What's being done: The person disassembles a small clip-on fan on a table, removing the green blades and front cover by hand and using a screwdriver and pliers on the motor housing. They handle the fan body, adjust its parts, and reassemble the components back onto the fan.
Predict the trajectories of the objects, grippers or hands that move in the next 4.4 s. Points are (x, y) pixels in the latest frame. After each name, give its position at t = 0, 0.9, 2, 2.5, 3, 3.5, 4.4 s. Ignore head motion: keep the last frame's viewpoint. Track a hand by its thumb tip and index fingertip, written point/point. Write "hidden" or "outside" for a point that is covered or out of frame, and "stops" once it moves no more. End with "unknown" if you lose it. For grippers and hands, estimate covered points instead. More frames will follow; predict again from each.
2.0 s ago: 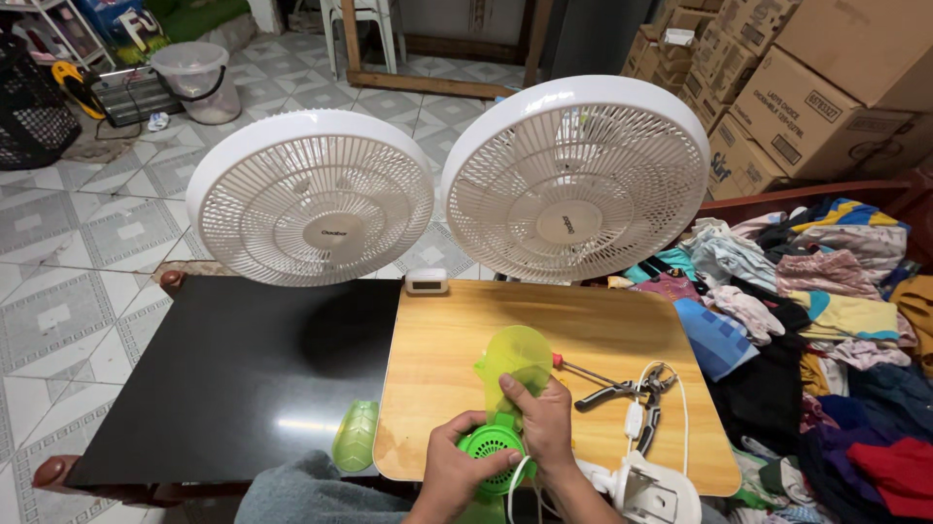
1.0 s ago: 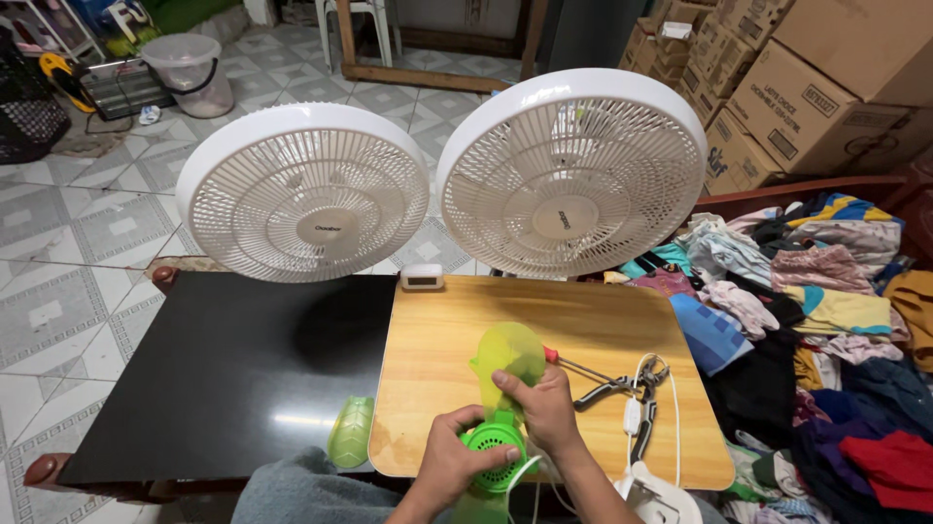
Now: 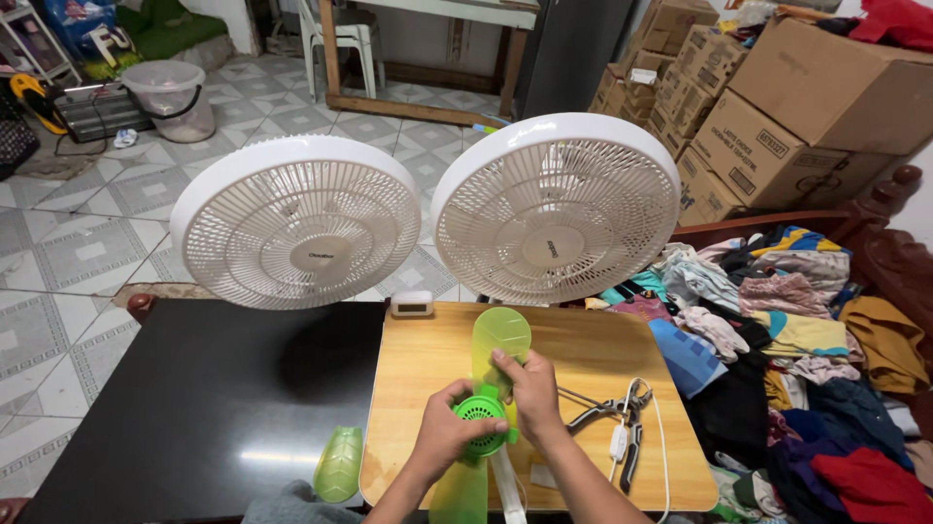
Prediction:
small white and green clip-on fan: (485, 434) (484, 444) (452, 449) (471, 442) (557, 400) (522, 393) (490, 391)
translucent green fan blade: (500, 344) (502, 353) (483, 388) (463, 385) (480, 394) (435, 394) (344, 393)
left hand: (505, 425)/(492, 396) (504, 435)/(495, 418) (460, 433)/(455, 411) (481, 417)/(470, 399) (462, 376)/(480, 352) (460, 381)/(461, 370) (345, 384)/(342, 385)
right hand: (498, 352)/(495, 360) (501, 362)/(498, 370) (483, 391)/(500, 375) (477, 488)/(481, 430) (540, 414)/(542, 387) (510, 417)/(518, 368) (397, 396)/(400, 348)

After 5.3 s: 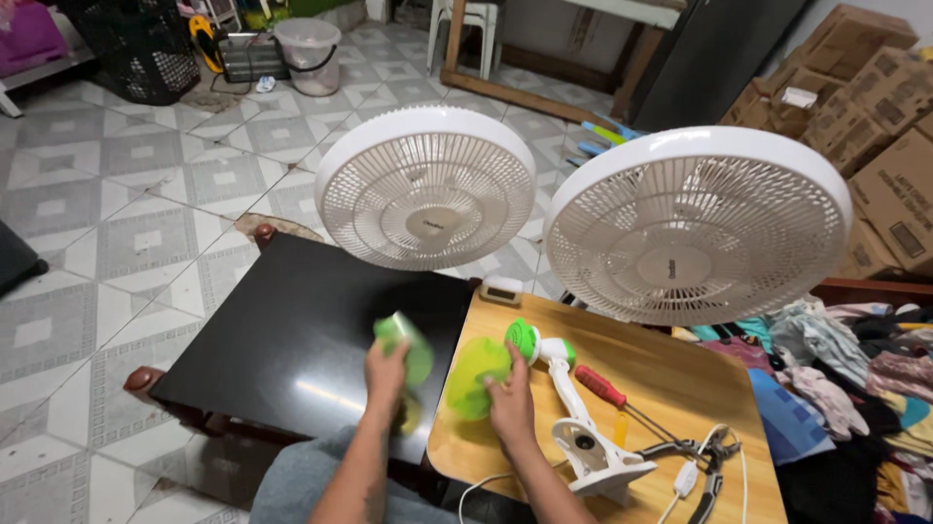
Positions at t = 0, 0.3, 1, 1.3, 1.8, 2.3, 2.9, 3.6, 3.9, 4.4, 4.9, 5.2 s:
small white and green clip-on fan: (569, 393) (569, 393) (569, 393) (569, 393) (569, 393) (569, 393) (569, 393) (569, 398) (564, 398) (564, 388) (549, 377) (547, 382)
translucent green fan blade: (478, 376) (489, 366) (643, 363) (642, 389) (649, 392) stops
translucent green fan blade: (404, 349) (481, 356) hidden hidden hidden hidden hidden hidden hidden hidden hidden hidden
large white standing fan: (694, 227) (694, 227) (694, 227) (694, 227) (693, 220) (713, 223) (683, 217) stops
left hand: (414, 330)/(406, 326) (490, 354)/(471, 322) (574, 374)/(563, 332) (567, 368)/(558, 321) (605, 260)/(542, 189) (611, 246)/(574, 165) (584, 291)/(558, 227) (525, 429)/(525, 396) (518, 433)/(517, 398) (548, 429)/(538, 446) (550, 406)/(558, 382) (550, 415)/(549, 380)
right hand: (487, 385)/(506, 345) (508, 355)/(517, 329) (637, 349)/(640, 324) (634, 376)/(635, 343) (738, 300)/(844, 268) (751, 301)/(833, 282) (738, 311)/(811, 303) (578, 448)/(588, 418) (580, 468)/(578, 425) (582, 465)/(578, 416) (566, 448)/(557, 411) (588, 472)/(573, 423)

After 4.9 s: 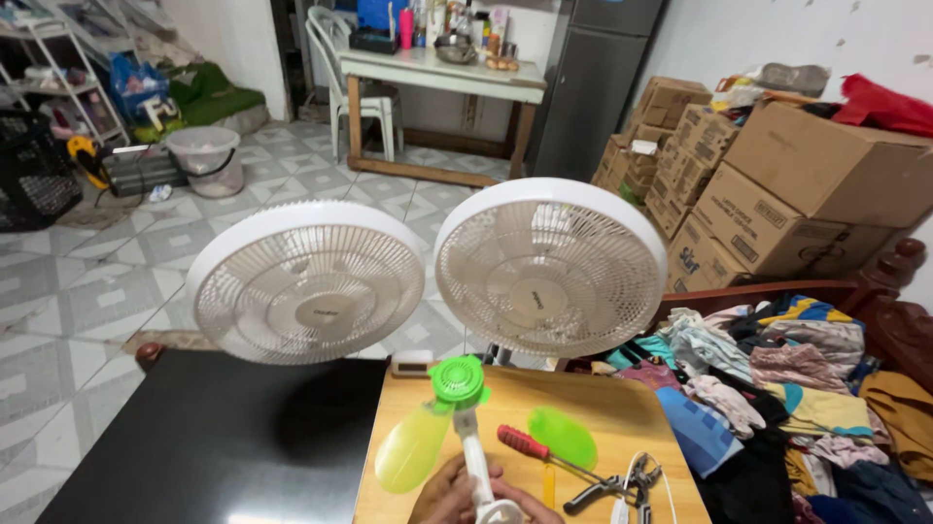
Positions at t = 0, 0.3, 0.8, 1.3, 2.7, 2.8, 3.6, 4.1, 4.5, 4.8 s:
small white and green clip-on fan: (471, 444) (469, 450) (454, 462) (439, 463) (422, 453) (428, 451) (461, 485) (481, 511) (493, 483) (487, 466)
red-handled screwdriver: (545, 453) (545, 453) (545, 453) (533, 446) (571, 497) (566, 501) (591, 427) (560, 406) (639, 499) (656, 490)
small yellow paintbrush: (548, 485) (548, 485) (548, 485) (548, 485) (548, 485) (548, 485) (570, 442) (499, 429) stops
left hand: (475, 476)/(484, 447) (477, 485)/(474, 447) (468, 493)/(463, 451) (453, 470)/(445, 443) (440, 463)/(437, 443) (447, 464)/(441, 440) (452, 519)/(467, 496) outside/(486, 523) (475, 495)/(490, 481) (467, 474)/(487, 455)
right hand: (503, 517)/(491, 478) outside/(507, 487) outside/(507, 505) (537, 477)/(535, 441) (562, 508)/(571, 501) (555, 519)/(570, 508) (576, 450)/(588, 445) (555, 431)/(556, 411) outside (635, 522)/(647, 522)

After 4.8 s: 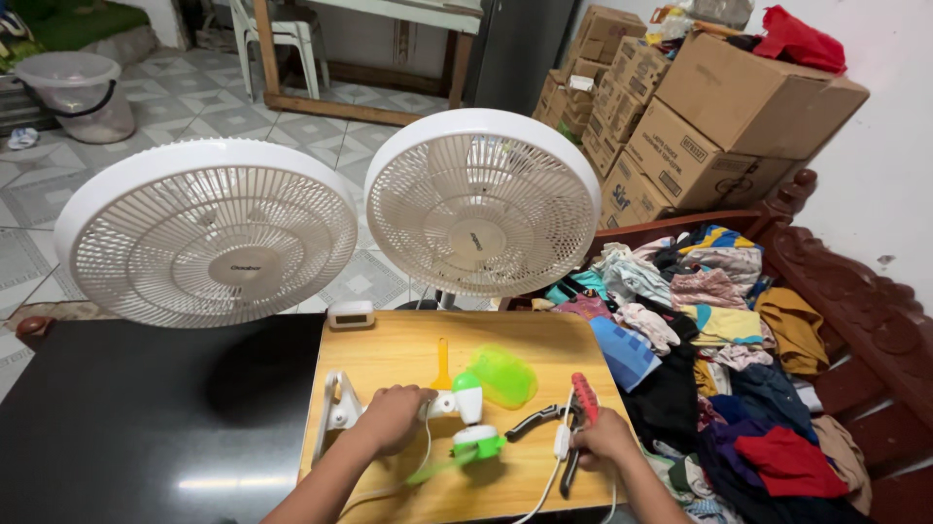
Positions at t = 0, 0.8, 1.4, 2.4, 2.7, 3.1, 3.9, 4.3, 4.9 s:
small white and green clip-on fan: (434, 405) (413, 412) stops
red-handled screwdriver: (589, 408) (612, 385) (668, 361) (602, 433) (644, 430) (640, 444) (727, 486) (854, 500) (651, 339)
black and grey pliers: (566, 425) (566, 425) (569, 449) (586, 468) (590, 466) (616, 466) (585, 398) (579, 384) (555, 390)
left hand: (415, 415)/(434, 395) (426, 377)/(431, 348) (557, 507)/(551, 485) (561, 518)/(543, 446) outside/(537, 448) (553, 497)/(548, 462) (536, 410)/(519, 384) (550, 382)/(544, 375) (542, 374)/(553, 359)
right hand: (571, 437)/(581, 435) (592, 396)/(603, 399) (650, 365)/(663, 364) (599, 432)/(603, 415) (641, 443)/(642, 408) (628, 454)/(640, 407) (676, 469)/(674, 451) (735, 454)/(747, 451) (637, 330)/(647, 318)

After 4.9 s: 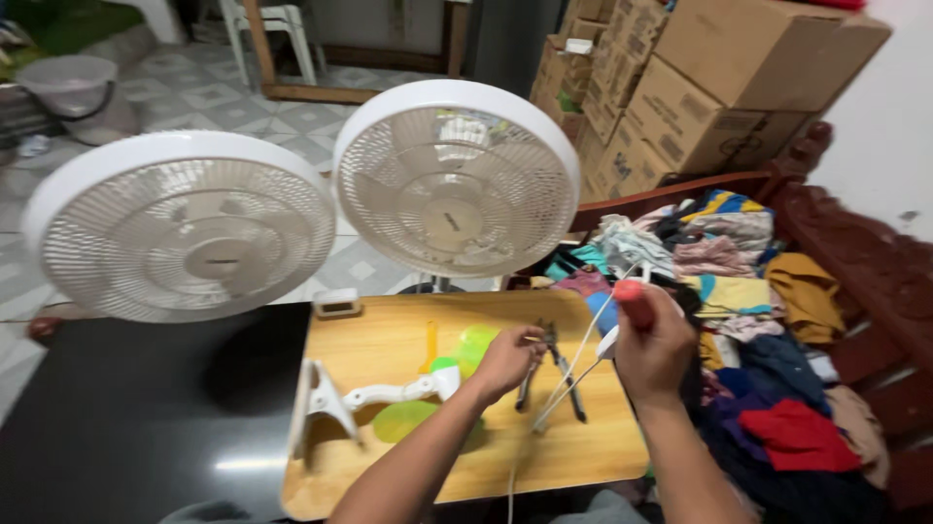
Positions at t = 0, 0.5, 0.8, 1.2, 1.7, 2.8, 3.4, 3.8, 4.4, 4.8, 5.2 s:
small white and green clip-on fan: (394, 393) (394, 393) (394, 393) (411, 396) (418, 408) (416, 408) (429, 396) (433, 396) (431, 418) (431, 423) (432, 411)
red-handled screwdriver: (634, 309) (524, 378) (501, 338) (505, 338) (545, 359) (494, 383) (499, 393) (515, 321) (529, 377) (495, 391) (501, 379)
left hand: (535, 349)/(547, 334) (409, 417)/(414, 380) (416, 454)/(433, 416) (407, 413)/(416, 382) (398, 424)/(404, 407) (413, 414)/(426, 414) (411, 407)/(429, 391) (417, 421)/(424, 388) (417, 427)/(427, 410) (410, 428)/(427, 411) (415, 415)/(428, 402)
right hand: (622, 300)/(632, 287) (524, 384)/(516, 349) (487, 349)/(492, 317) (494, 344)/(512, 318) (556, 355)/(576, 334) (461, 390)/(478, 365) (480, 392)/(499, 382) (505, 334)/(520, 304) (538, 380)/(567, 353) (495, 395)/(517, 362) (500, 385)/(525, 352)

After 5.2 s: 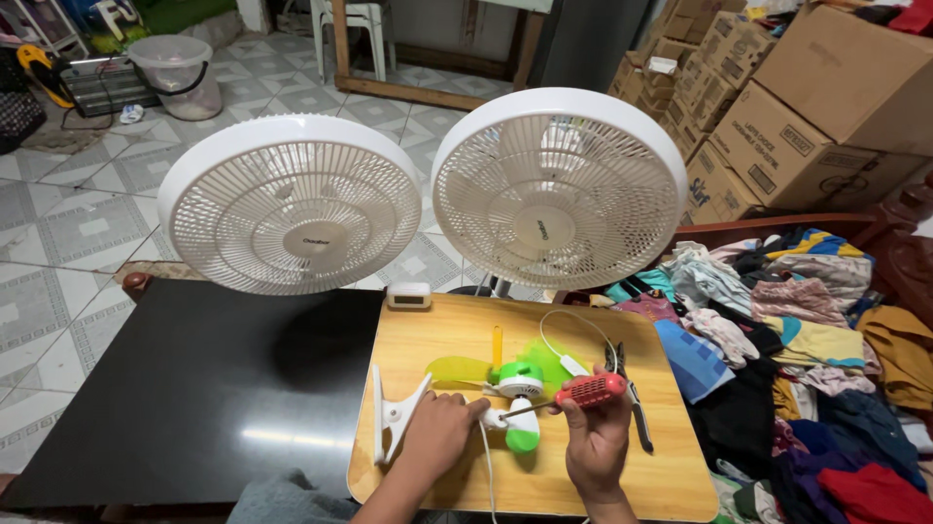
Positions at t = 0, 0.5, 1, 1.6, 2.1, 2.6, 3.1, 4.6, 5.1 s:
red-handled screwdriver: (569, 396) (563, 382) (567, 381) (567, 382) (559, 382) (552, 386) (554, 378) (554, 396) (558, 407)
right hand: (567, 402)/(596, 372) (559, 390)/(624, 354) (564, 387)/(621, 353) (563, 389)/(620, 353) (548, 385)/(594, 356) (550, 394)/(569, 359) (549, 376)/(573, 343) (559, 401)/(576, 370) (555, 409)/(584, 378)

